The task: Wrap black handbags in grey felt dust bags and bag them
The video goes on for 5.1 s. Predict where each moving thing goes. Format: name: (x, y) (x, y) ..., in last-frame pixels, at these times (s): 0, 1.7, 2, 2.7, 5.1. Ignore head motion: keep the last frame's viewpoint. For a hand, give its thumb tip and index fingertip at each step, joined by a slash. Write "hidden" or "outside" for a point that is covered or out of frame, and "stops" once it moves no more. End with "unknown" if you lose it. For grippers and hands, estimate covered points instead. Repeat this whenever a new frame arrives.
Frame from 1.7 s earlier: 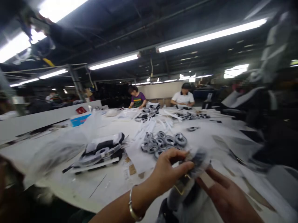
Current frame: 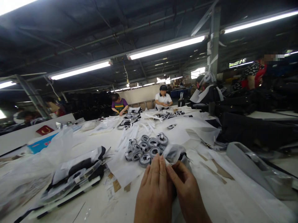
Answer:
wrapped black handbag with buckle strap: (173, 180) (170, 175) (166, 180) (166, 185) hidden
strip of tape: hidden hidden (200, 165) (168, 164) hidden
left hand: (165, 179)/(165, 158) (161, 161)/(155, 154) (163, 164)/(159, 156) (164, 167)/(161, 160) (112, 161)/(114, 157)

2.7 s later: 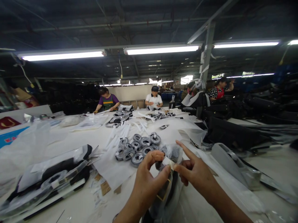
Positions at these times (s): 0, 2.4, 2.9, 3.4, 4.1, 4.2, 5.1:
wrapped black handbag with buckle strap: (169, 185) hidden (200, 192) stops
brown hang tag with string: hidden (113, 180) (170, 180) (185, 168) hidden hidden hidden
left hand: (167, 166)/(163, 159) (108, 161)/(109, 157) (164, 128)/(168, 126) (184, 129)/(182, 125) (181, 162)/(179, 163) (176, 165)/(174, 169) (170, 203)/(170, 208)

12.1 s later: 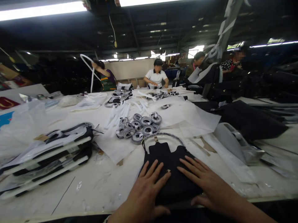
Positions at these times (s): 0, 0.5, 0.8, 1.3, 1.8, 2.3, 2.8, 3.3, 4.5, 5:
black handbag with gold clasp: (170, 173) (167, 173) (167, 170) (168, 173) (166, 170) (166, 171) (168, 168) (170, 165) (162, 168) (165, 169)
translucent grey-white wrapping sheet: (114, 147) (114, 147) (114, 147) (114, 147) (114, 147) (114, 147) (111, 144) (140, 139) (163, 162) (165, 166)
left hand: (168, 216)/(172, 173) (156, 190)/(167, 174) (156, 187)/(166, 171) (157, 203)/(173, 185) (162, 204)/(172, 185) (166, 189)/(172, 183) unknown
right hand: (193, 196)/(178, 167) (196, 184)/(177, 169) (187, 180)/(170, 167) (185, 190)/(173, 175) (166, 171)/(167, 172) (157, 159)/(162, 165) (124, 154)/(116, 148) (157, 141)/(153, 142) (178, 175)/(162, 170) (180, 190)/(162, 177)

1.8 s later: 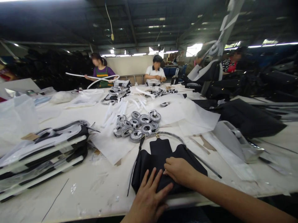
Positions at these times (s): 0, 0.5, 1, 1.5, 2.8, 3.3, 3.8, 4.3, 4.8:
black handbag with gold clasp: (165, 168) (166, 171) (168, 167) (170, 164) (162, 167) (165, 168) (166, 171) stops
translucent grey-white wrapping sheet: (112, 146) (112, 146) (108, 143) (140, 138) (164, 162) (166, 166) stops
left hand: (162, 205)/(173, 186) (166, 190)/(173, 184) unknown
right hand: (166, 171)/(167, 172) (158, 158)/(163, 165) (122, 153)/(113, 147) (158, 141)/(154, 141) (180, 175)/(163, 170) (181, 191)/(162, 178) (181, 192)/(164, 178) (179, 171)/(174, 171) (180, 174)/(169, 173)

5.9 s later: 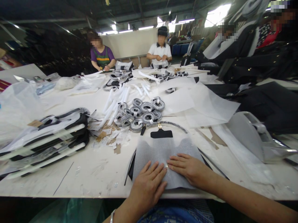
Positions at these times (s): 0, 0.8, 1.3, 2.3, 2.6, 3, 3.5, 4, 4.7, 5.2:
translucent grey-white wrapping sheet: (166, 161) (166, 157) (164, 146) (164, 150) (166, 152) (166, 158) (167, 165) (171, 166) (171, 171) (172, 177)
left hand: (165, 182)/(169, 169) (160, 182)/(163, 169) (153, 154)/(157, 150) (157, 141)/(158, 141) (161, 145)/(163, 146) (170, 176)/(169, 148) (171, 180)/(170, 157) (170, 186)/(171, 158) (171, 187)/(169, 161) (165, 178)/(169, 172)
right hand: (180, 172)/(165, 167) (177, 180)/(166, 162) (179, 159)/(171, 144) (173, 146)/(172, 147) (175, 147)/(172, 147) (175, 165)/(173, 146) (174, 163)/(172, 146) (162, 135)/(161, 129) (176, 161)/(164, 158) (175, 163)/(165, 159)

